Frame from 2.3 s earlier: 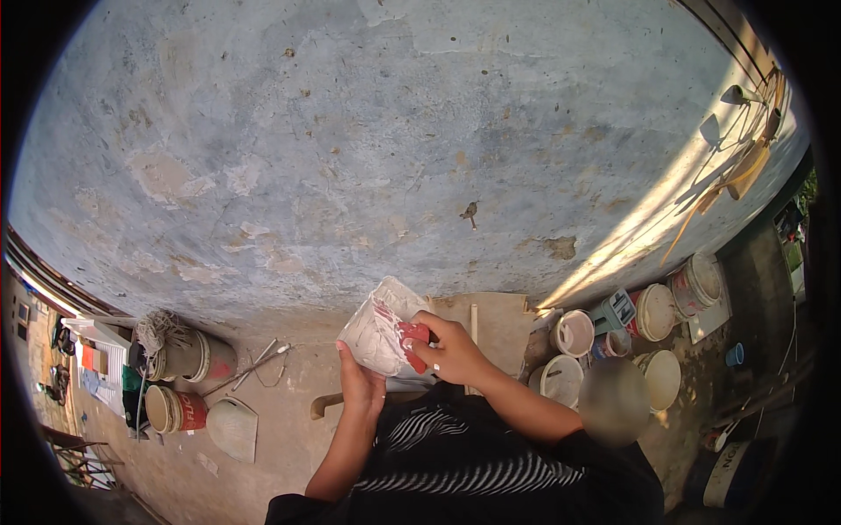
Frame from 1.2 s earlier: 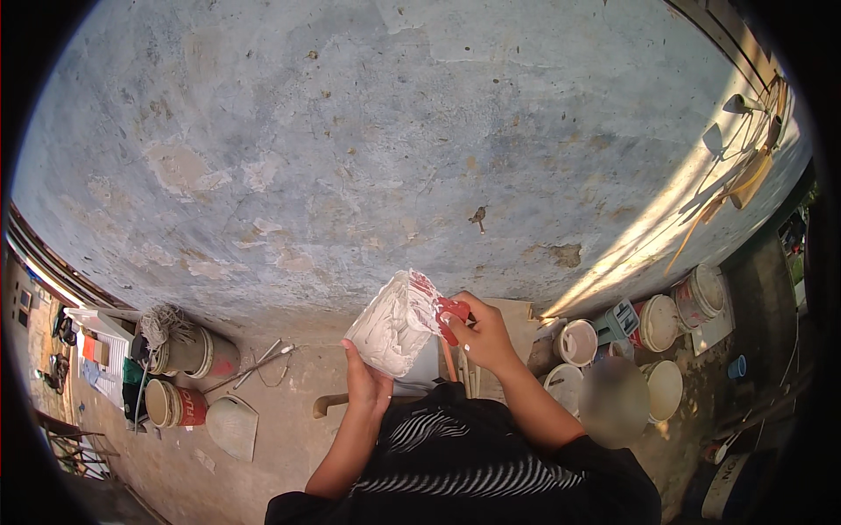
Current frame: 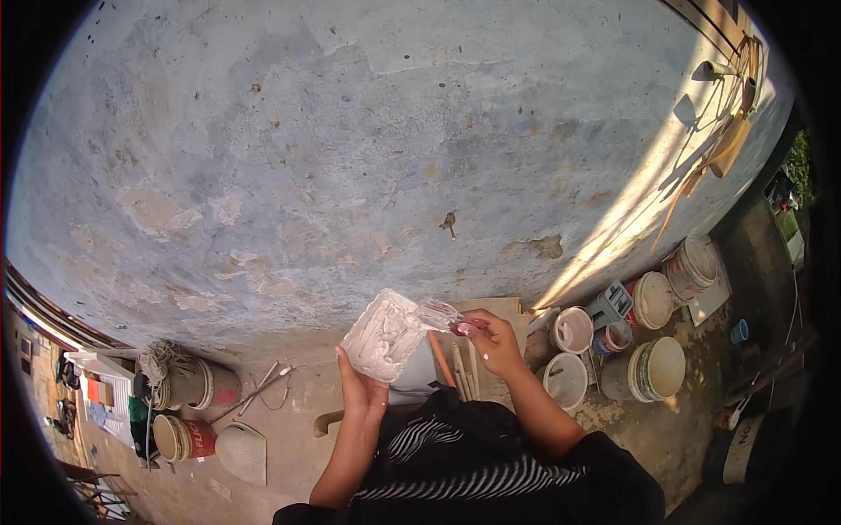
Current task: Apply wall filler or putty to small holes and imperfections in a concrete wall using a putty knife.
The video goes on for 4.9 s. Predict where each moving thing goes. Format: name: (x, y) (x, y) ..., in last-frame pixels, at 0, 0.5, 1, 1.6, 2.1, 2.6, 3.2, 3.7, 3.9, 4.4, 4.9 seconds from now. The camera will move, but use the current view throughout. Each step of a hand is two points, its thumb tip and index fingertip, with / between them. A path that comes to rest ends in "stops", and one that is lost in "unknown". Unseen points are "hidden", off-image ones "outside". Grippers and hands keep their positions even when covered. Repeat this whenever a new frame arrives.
white plastic putty tub: (384, 336) (377, 335) (383, 335) (382, 336) (374, 340) (370, 340) (368, 340) (369, 339) (369, 338) (374, 341) (367, 345)
red putty knife: (444, 319) (456, 305) (485, 298) (493, 302) (478, 290) (479, 278) (483, 291) (479, 285) (483, 281) (479, 294) (482, 280)
left hand: (334, 345)/(366, 328) (328, 349)/(360, 329) (332, 347)/(364, 329) (331, 349)/(364, 331) (324, 354)/(354, 336) stops
right hand: (467, 326)/(461, 316) (473, 313)/(469, 301) (500, 308)/(497, 301) (502, 306)/(500, 303) (487, 288)/(482, 288) (491, 275)/(483, 273) (491, 299)/(487, 296) (486, 285)/(483, 281) (492, 286)/(488, 283) (487, 299)/(485, 297) (490, 280)/(488, 276)

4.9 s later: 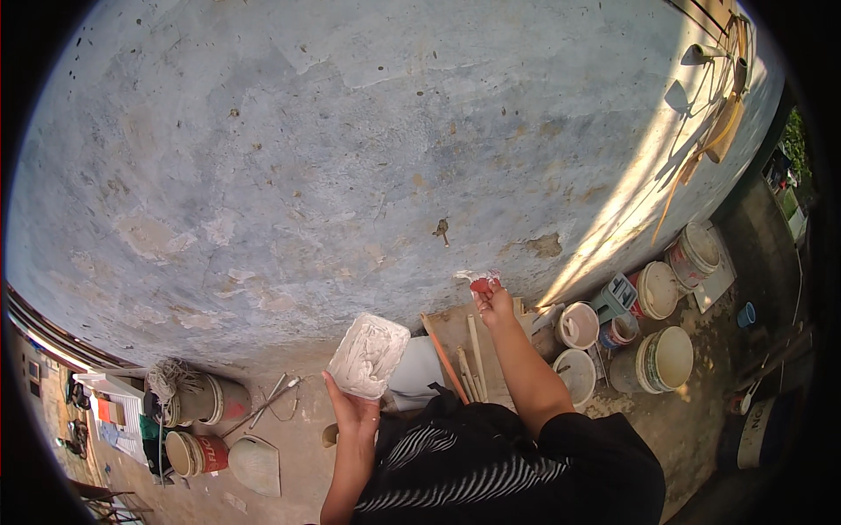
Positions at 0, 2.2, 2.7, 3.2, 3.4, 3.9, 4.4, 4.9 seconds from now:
white plastic putty tub: (368, 356) hidden (373, 358) (359, 365) (368, 360) (381, 330) (345, 330) (363, 334)
red putty knife: (481, 282) (477, 288) (488, 284) (452, 302) (410, 316) (405, 341) (430, 342) (420, 309)
right hand: (489, 283)/(487, 278) (481, 290)/(480, 288) (493, 292)/(493, 284) (469, 306)/(466, 301) (431, 324)/(422, 314) (429, 362)/(408, 354) (461, 345)/(441, 346) (438, 308)/(429, 298)

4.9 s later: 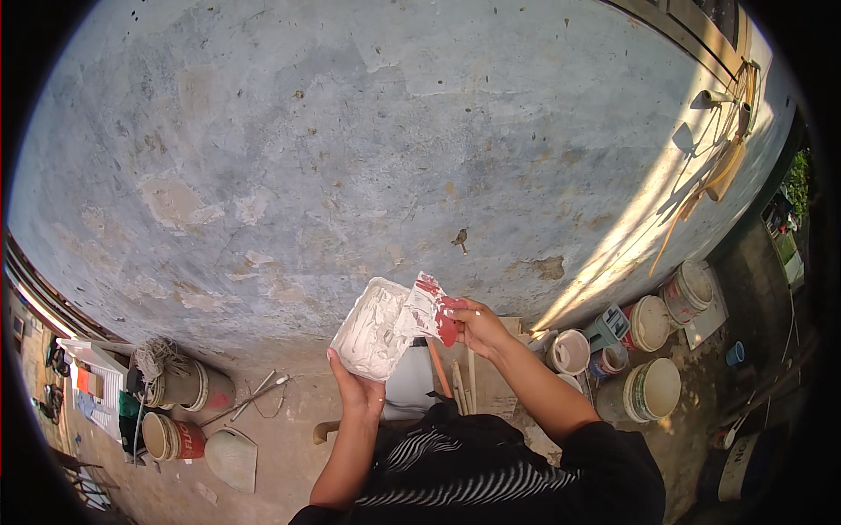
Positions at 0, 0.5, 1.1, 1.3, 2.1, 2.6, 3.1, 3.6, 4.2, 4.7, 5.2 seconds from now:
white plastic putty tub: (374, 329) (377, 337) (372, 329) (351, 329) (338, 348) (345, 345) (333, 355) (323, 363) (380, 356) (407, 349) (371, 381)
red putty knife: (431, 312) (460, 284) (458, 287) (478, 305) (481, 304) (508, 287) (477, 291) (474, 336) (475, 323) (445, 351) (464, 340)
left hand: (326, 347)/(353, 325) (325, 354)/(352, 332) (320, 346)/(346, 327) (303, 351)/(327, 328) (292, 368)/(314, 348) (298, 361)/(320, 344) (288, 372)/(310, 354) (280, 380)/(301, 361) (335, 363)/(359, 349) (356, 355)/(387, 342) (315, 390)/(350, 373)
right hand: (449, 313)/(441, 303) (474, 288)/(470, 281) (478, 299)/(472, 290) (495, 308)/(490, 300) (487, 302)/(483, 298) (517, 299)/(514, 294) (483, 299)/(483, 294) (480, 341)/(479, 339) (493, 332)/(486, 323) (472, 371)/(452, 366) (487, 356)/(480, 342)

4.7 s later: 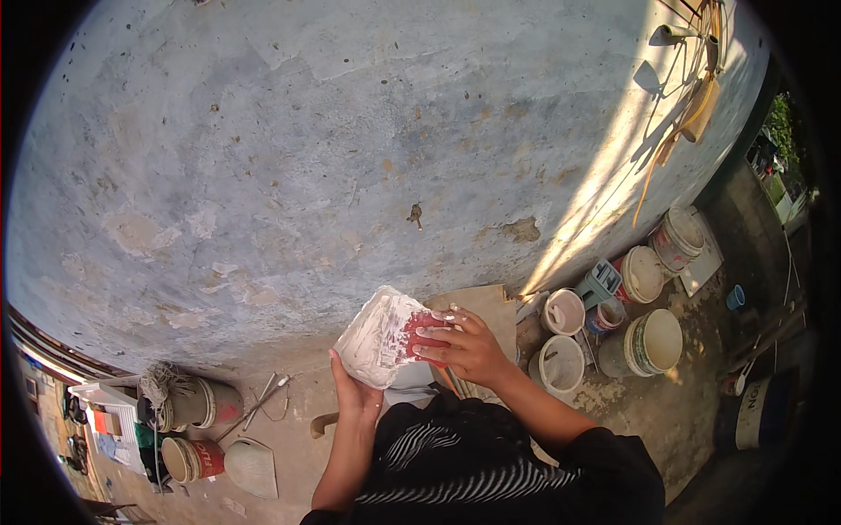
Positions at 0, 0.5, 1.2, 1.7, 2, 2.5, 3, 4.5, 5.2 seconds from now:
white plastic putty tub: (380, 336) (349, 373) (354, 422) (326, 421) (314, 421) (310, 420) (340, 396) (334, 329) (324, 345)
red putty knife: (411, 335) (433, 320) (367, 443) (362, 457) (361, 460) (373, 410) (397, 358) (430, 209) (398, 231)
left hand: (329, 349)/(360, 332) (296, 389)/(329, 368) (305, 428)/(335, 411) (281, 433)/(306, 414) (274, 437)/(295, 415) (271, 442)/(291, 416) (298, 417)/(320, 392) (291, 351)/(313, 328) (288, 369)/(307, 345)
right hand: (444, 352)/(420, 349) (458, 334)/(450, 320) (393, 461)/(367, 456) (396, 471)/(366, 472) (399, 471)/(365, 474) (403, 428)/(390, 416) (421, 372)/(413, 358) (457, 219)/(448, 210) (430, 234)/(414, 233)

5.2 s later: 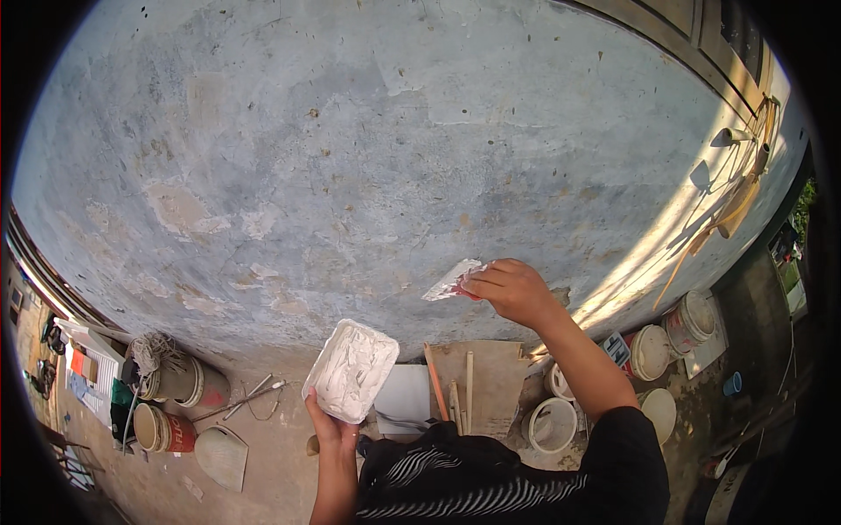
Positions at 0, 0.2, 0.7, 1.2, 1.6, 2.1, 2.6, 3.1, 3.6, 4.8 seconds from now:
white plastic putty tub: (351, 370) (351, 372) (352, 377) (376, 366) (372, 370) (363, 377) (369, 372) (365, 376) (368, 372) (392, 351)
red putty knife: (456, 281) (459, 271) (510, 259) (491, 260) (486, 272) (498, 265) (491, 279) (498, 287) (500, 289) (448, 359)
right hand: (485, 290)/(471, 286) (489, 272)/(479, 268) (522, 267)/(516, 265) (514, 268)/(511, 263) (511, 280)/(508, 272) (516, 283)/(513, 275) (511, 300)/(508, 289) (501, 310)/(503, 293) (506, 312)/(507, 296) (467, 372)/(461, 364)

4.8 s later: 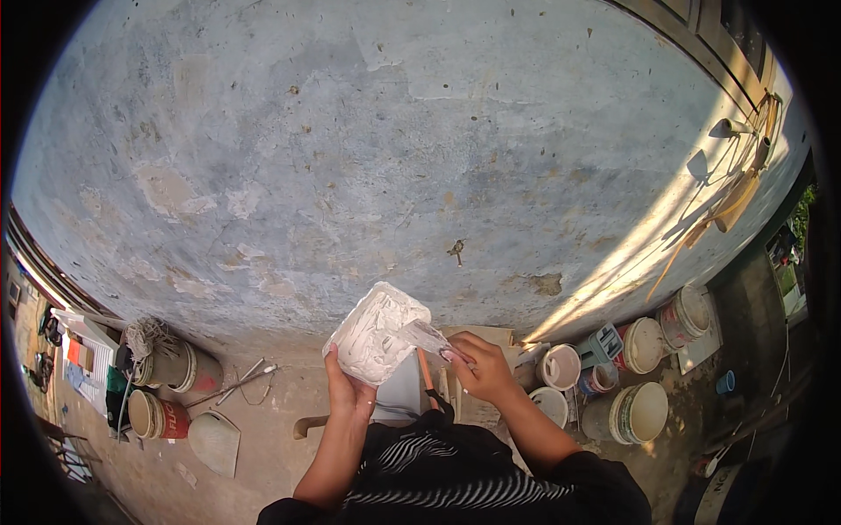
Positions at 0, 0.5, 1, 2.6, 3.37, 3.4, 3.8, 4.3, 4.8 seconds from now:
white plastic putty tub: (376, 333) (356, 335) (342, 354) (332, 360) (331, 357) (331, 358) (328, 359) (331, 356) (325, 360)
red putty knife: (431, 341) (483, 316) (447, 298) (464, 290) (462, 283) (465, 286) (495, 257) (479, 262) (445, 270)
left hand: (332, 343)/(356, 328) (314, 349)/(337, 332) (302, 369)/(325, 350) (289, 376)/(310, 355) (290, 374)/(311, 353) (290, 374)/(310, 353) (286, 375)/(307, 354) (290, 372)/(310, 352) (285, 379)/(304, 358)
right hand: (451, 356)/(445, 347) (491, 330)/(488, 322) (466, 296)/(462, 288) (478, 291)/(476, 286) (482, 286)/(480, 284) (481, 286)/(479, 285) (507, 267)/(505, 259) (493, 261)/(487, 258) (461, 266)/(454, 265)

